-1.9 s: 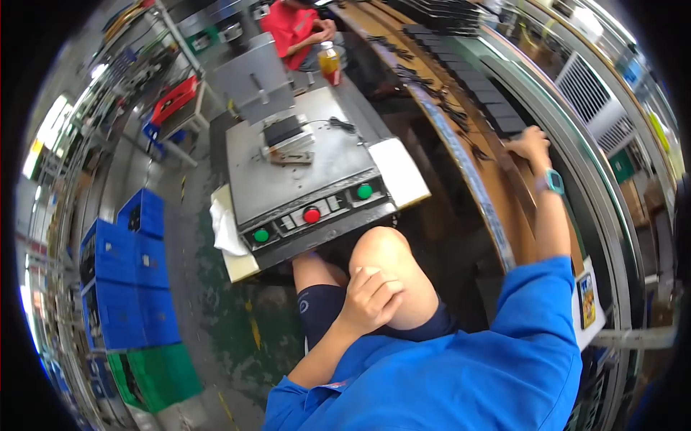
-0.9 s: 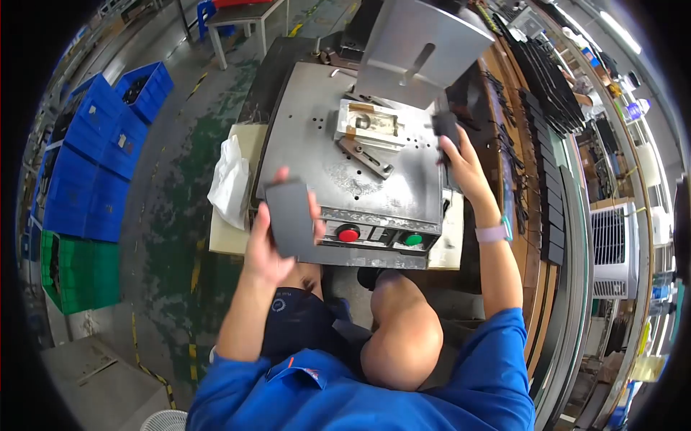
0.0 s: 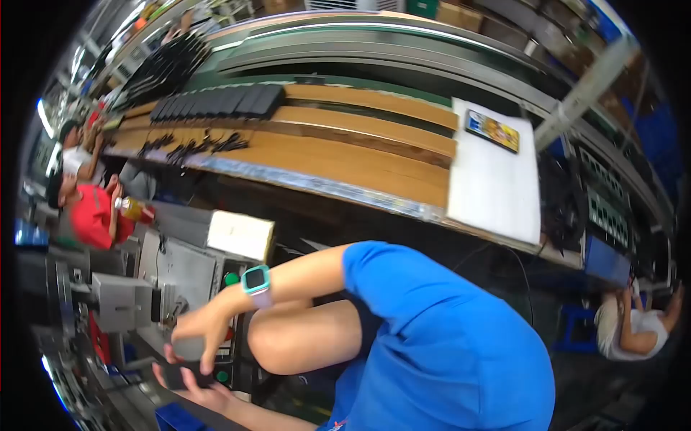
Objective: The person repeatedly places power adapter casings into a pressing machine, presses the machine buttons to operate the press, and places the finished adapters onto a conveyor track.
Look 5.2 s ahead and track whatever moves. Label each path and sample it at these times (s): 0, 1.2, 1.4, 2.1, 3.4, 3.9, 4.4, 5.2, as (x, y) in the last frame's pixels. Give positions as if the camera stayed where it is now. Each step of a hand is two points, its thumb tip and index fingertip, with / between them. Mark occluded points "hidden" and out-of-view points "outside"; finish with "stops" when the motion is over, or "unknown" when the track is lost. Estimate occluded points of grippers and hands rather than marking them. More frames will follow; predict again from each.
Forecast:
black power adapter: (167, 304) (167, 304) (167, 304) (160, 291) (193, 343) (228, 376) (156, 229) hidden
black power adapter: (268, 100) (268, 98) (265, 95) (153, 211) (152, 304) stops
left hand: (184, 368)/(160, 358) (306, 326)/(291, 312) (244, 354)/(232, 343) (157, 314)/(129, 311) (188, 350)/(157, 349) (231, 373)/(210, 380) (196, 340)/(177, 314) (294, 296)/(272, 288)
right hand: (211, 364)/(182, 346) (255, 118)/(275, 77) (261, 111)/(266, 71) (159, 224)/(150, 204) (226, 335)/(175, 325) (233, 294)/(191, 287) (159, 252)/(143, 236) (362, 87)/(360, 79)

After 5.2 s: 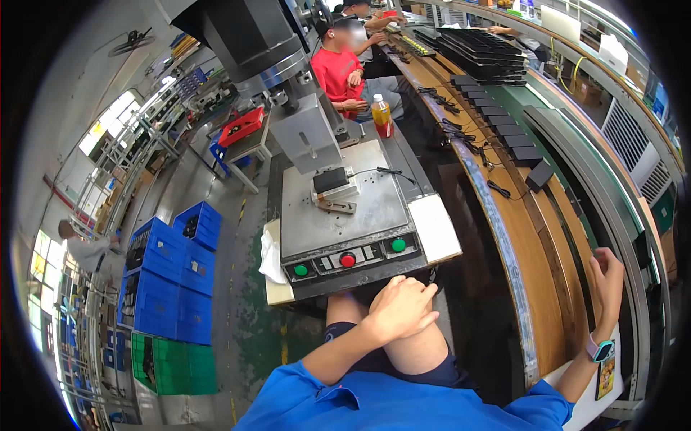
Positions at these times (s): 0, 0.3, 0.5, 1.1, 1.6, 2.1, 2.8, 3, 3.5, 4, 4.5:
black power adapter: (479, 97) (479, 97) (479, 97) (479, 97) (479, 97) (479, 97) (480, 102) (480, 103) (480, 107) (480, 100) (499, 126)
left hand: (435, 314)/(430, 292) (450, 306)/(439, 289) (452, 305)/(444, 285) (431, 305)/(423, 286) (412, 304)/(405, 287) (405, 306)/(400, 288) (435, 305)/(428, 285) (448, 297)/(446, 276) (464, 293)/(464, 266) (475, 296)/(473, 273) (482, 298)/(481, 276)
right hand: (597, 258)/(601, 251) (589, 251)/(591, 247) (583, 252)/(585, 251) (562, 266)/(563, 261) (561, 267)/(563, 258) (542, 268)/(544, 255) (498, 132)/(503, 114) (473, 102)/(477, 85) (474, 119)/(481, 100) (471, 105)/(478, 88) (492, 129)/(495, 117)

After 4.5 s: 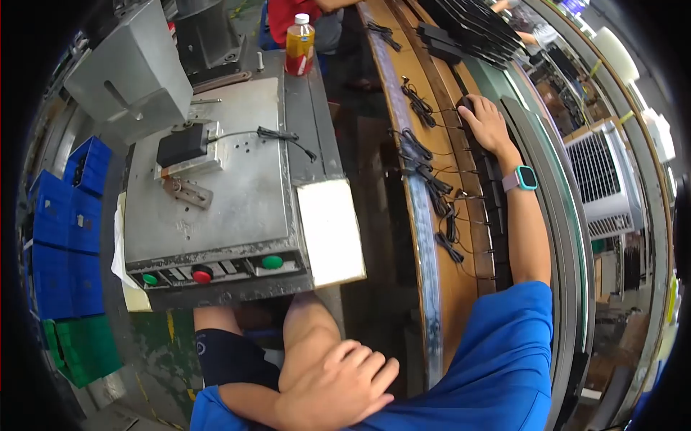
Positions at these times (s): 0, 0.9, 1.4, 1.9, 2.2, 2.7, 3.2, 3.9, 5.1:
black power adapter: (181, 145) (181, 145) (181, 145) (181, 145) (181, 146) (133, 314) (144, 292) (597, 261) hidden
black power adapter: (508, 208) (508, 208) (518, 374) hidden (341, 230) (191, 139) (188, 147) (188, 147) (189, 139)
black power adapter: (502, 174) (502, 174) (502, 174) (502, 174) (502, 174) (502, 174) (502, 174) (502, 174) (608, 317)
black power adapter: (470, 109) (506, 201) stops
left hand: (387, 398)/(390, 365) (316, 400)/(306, 376) (298, 405)/(294, 383) (162, 261)/(150, 240) (173, 163)/(156, 121) (111, 301)/(120, 277) (158, 300)/(141, 272) (289, 397)/(290, 375) (172, 158)/(153, 115)
right hand: (459, 110)/(469, 96) (521, 248)/(537, 225) (502, 380)/(545, 369) unknown

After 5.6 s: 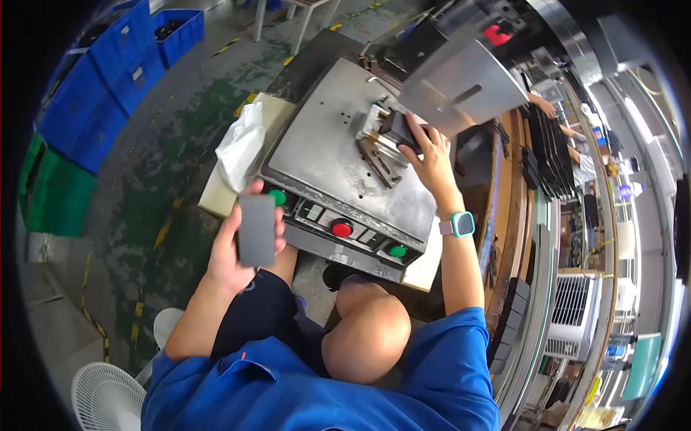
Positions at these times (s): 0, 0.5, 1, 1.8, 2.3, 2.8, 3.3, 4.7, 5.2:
black power adapter: (257, 230) (276, 206) (512, 255) hidden hidden hidden hidden hidden hidden
black power adapter: (404, 129) (398, 135) (398, 135) (398, 135) (349, 154) (277, 188) (273, 229) (526, 404) hidden
black power adapter: (498, 364) (498, 364) (498, 364) (494, 362) (581, 372) (440, 155) (397, 130) stops
black power adapter: (502, 350) (502, 350) (502, 350) (502, 350) (502, 350) (502, 350) (502, 350) (501, 349) (587, 401)
left hand: (241, 213)/(261, 185) (279, 220)/(275, 184) (442, 328)/(466, 278) (415, 365)/(428, 355) (380, 133)/(384, 102) (251, 174)/(283, 150) (281, 247)/(275, 211) (407, 356)/(419, 341) (372, 150)/(367, 114)
right hand: (402, 147)/(411, 117) (397, 257)/(409, 208) (510, 296)/(521, 278) (484, 356)/(504, 360) (571, 363)/(598, 362) (431, 169)/(446, 149) (397, 217)/(409, 157) (499, 347)/(514, 356) (584, 389)/(603, 393)

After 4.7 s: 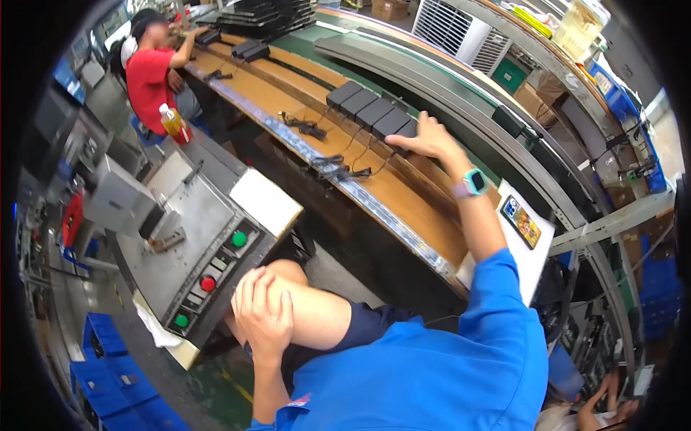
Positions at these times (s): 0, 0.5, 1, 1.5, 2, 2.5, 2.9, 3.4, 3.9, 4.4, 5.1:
black power adapter: (152, 221) (152, 221) (130, 288) (190, 331) (175, 266) (475, 81) hidden hidden hidden hidden hidden
black power adapter: (408, 135) (490, 27) (182, 168) (144, 230) (152, 224) (152, 224) (152, 224) (152, 224) (145, 216) (186, 352) (161, 262)
black power adapter: (391, 123) (391, 123) (391, 123) (391, 123) (391, 123) (391, 123) (391, 123) (425, 65) (230, 128) (144, 228) hidden
left hand: (283, 294)/(270, 277) (152, 253)/(131, 253) (114, 306)/(112, 280) (193, 330)/(174, 326) (169, 274)/(150, 256) outside outside (263, 409)/(275, 410) (144, 229)/(122, 216) (173, 353)/(166, 337) (157, 268)/(133, 257)
right hand: (398, 140)/(432, 118) (457, 30)/outside (180, 182)/(173, 164) (161, 232)/(137, 222) (188, 291)/(165, 262) (471, 88)/(480, 75) (411, 116)/(433, 94) (399, 90)/(420, 39) (228, 152)/(219, 120) (156, 230)/(135, 228) (178, 288)/(160, 263)

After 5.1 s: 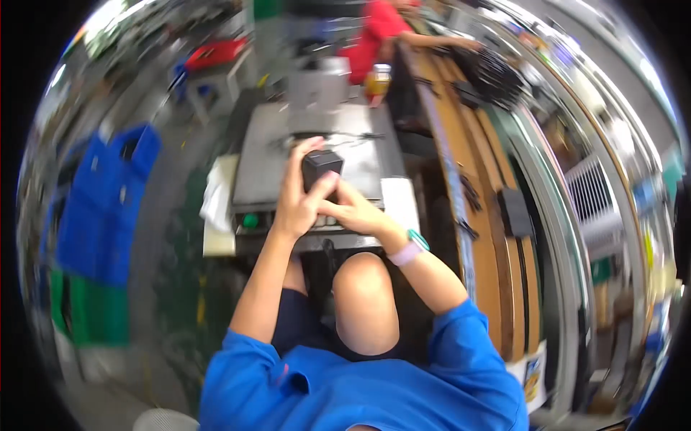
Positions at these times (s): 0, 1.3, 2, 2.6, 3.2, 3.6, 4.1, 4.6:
black power adapter: hidden (333, 129) (298, 133) (240, 240) (247, 225) (352, 164) (589, 284) (582, 306)
black power adapter: (519, 226) (518, 218) (433, 140) (306, 128) (311, 132) stops
left hand: (321, 175)/(305, 142) (394, 290)/(397, 265) (282, 139)/(277, 109) (259, 248)/(244, 227) (262, 234)/(250, 210) (345, 181)/(323, 138) (382, 284)/(380, 262) unknown
right hand: (317, 206)/(314, 171) (503, 223)/(530, 223) (418, 152)/(429, 132) (311, 138)/(295, 118) (367, 220)/(349, 176) (351, 187)/(338, 168) (581, 288)/(593, 290) (579, 307)/(593, 303)

